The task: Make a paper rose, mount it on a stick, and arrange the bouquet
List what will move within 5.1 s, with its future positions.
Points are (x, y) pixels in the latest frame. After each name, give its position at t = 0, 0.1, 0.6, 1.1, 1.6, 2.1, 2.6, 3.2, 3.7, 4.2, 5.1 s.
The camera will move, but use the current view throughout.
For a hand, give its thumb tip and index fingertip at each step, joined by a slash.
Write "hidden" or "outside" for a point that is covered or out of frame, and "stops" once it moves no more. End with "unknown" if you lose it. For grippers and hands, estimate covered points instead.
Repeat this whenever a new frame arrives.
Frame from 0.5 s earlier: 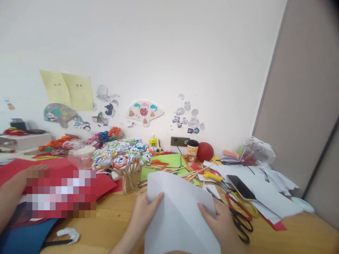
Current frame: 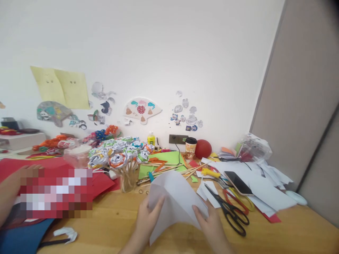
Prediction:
white sheet of paper: (177, 203) (175, 202) (182, 231) (181, 224) (180, 222) (181, 221) (181, 223) (180, 224) (178, 224) (179, 219) (175, 221)
left hand: (163, 197)/(164, 197) (163, 197)/(165, 202) (163, 243)/(175, 240) (161, 226)/(163, 221) (182, 238)/(182, 220) (181, 235)/(180, 215) (183, 233)/(178, 210) (181, 237)/(178, 210) (177, 234)/(186, 215) (177, 237)/(186, 215) (138, 214)/(146, 197)
right hand: (195, 207)/(192, 198) (194, 207)/(190, 199) (202, 235)/(196, 235) (203, 228)/(197, 224) (204, 224)/(200, 217) (201, 216)/(200, 223) (204, 218)/(205, 207) (204, 220)/(203, 214) (204, 221)/(202, 213) (190, 216)/(183, 205) (202, 220)/(195, 211)

